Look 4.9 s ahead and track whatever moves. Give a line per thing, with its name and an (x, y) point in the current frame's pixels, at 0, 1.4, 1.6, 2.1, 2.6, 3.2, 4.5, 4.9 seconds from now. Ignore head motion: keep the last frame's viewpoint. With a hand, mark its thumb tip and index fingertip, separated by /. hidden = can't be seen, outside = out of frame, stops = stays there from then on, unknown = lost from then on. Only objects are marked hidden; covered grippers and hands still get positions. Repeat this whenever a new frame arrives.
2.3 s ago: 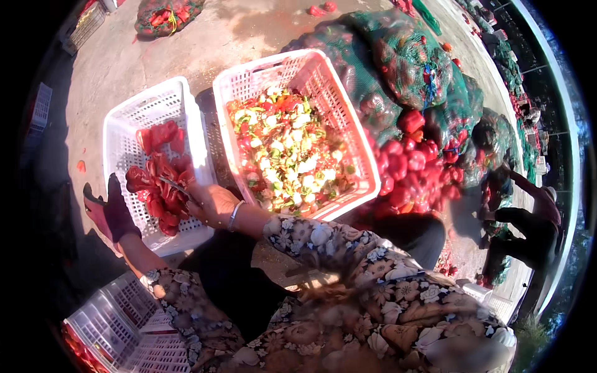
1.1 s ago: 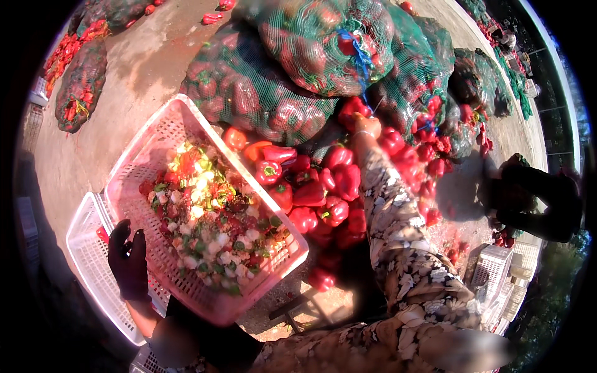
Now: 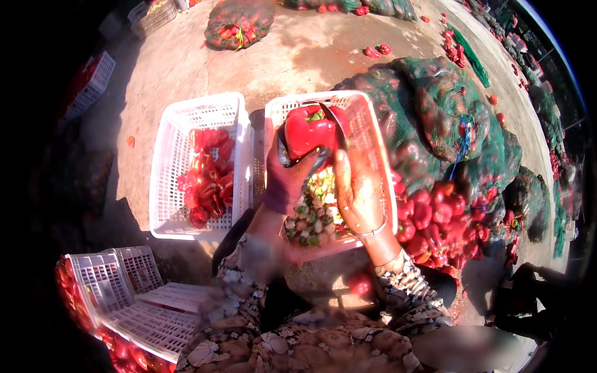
curved knife: (335, 121) hidden hidden (342, 137) (363, 146) (390, 141) hidden hidden
red bell pepper with green stem: (312, 131) (308, 152) (317, 154) (317, 171) (328, 177) (346, 150) (319, 170) (335, 165)
left hand: (314, 150)/(298, 123) (312, 161)/(302, 140) (316, 162)/(302, 136) (300, 171)/(306, 158) (303, 174)/(309, 156) (328, 164)/(319, 147) (322, 152)/(321, 143) (326, 179)/(341, 152)
right hand: (340, 159)/(340, 165) (318, 172)/(325, 150) (324, 173)/(323, 152) (336, 183)/(329, 167) (352, 195)/(348, 183) (352, 174)/(370, 155) (328, 206)/(336, 181) (339, 196)/(356, 169)

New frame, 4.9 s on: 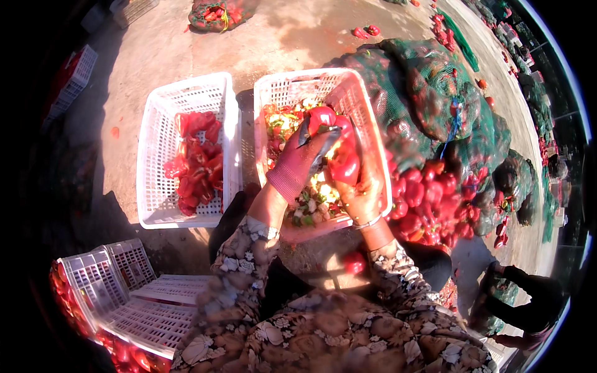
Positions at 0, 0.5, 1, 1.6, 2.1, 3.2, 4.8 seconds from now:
curved knife: hidden (377, 135) (389, 132) (375, 137) (361, 126) (345, 119) hidden
red bell pepper with green stem: (333, 140) (345, 143) (353, 146) (345, 148) (340, 146) (350, 161) hidden
left hand: (323, 155)/(339, 126) (341, 150)/(342, 131) (354, 167)/(348, 136) (350, 185)/(353, 150) (354, 180)/(351, 148) (343, 156)/(346, 145) (238, 98)/(232, 91)
right hand: (335, 172)/(352, 144) (349, 175)/(361, 150) (362, 175)/(367, 159) (363, 169)/(364, 147) (351, 150)/(354, 148) (352, 150)/(343, 140) (416, 203)/(421, 205)

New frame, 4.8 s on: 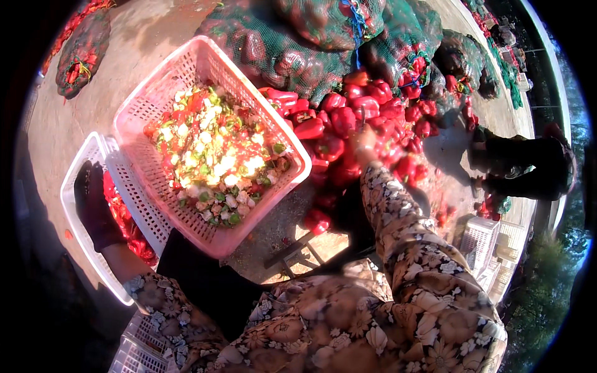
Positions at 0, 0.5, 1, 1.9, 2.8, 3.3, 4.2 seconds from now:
curved knife: hidden hidden (261, 96) (115, 144) (113, 173) (146, 197) (122, 126)
red bell pepper: (343, 121) (342, 117) (229, 145) (84, 216) (72, 213) (79, 213) (99, 238)
left hand: (92, 171)/(89, 163) (132, 136)/(123, 129) (249, 173)/(247, 116) (145, 171)/(107, 155) (98, 180)/(86, 165) (97, 185)/(88, 175) (131, 221)/(108, 181)
right hand: (351, 129)/(358, 128) (336, 132)/(342, 128) (282, 111)/(277, 128) (139, 171)/(159, 177) (127, 194)/(140, 183) (168, 214)/(170, 212) (145, 181)/(146, 156)

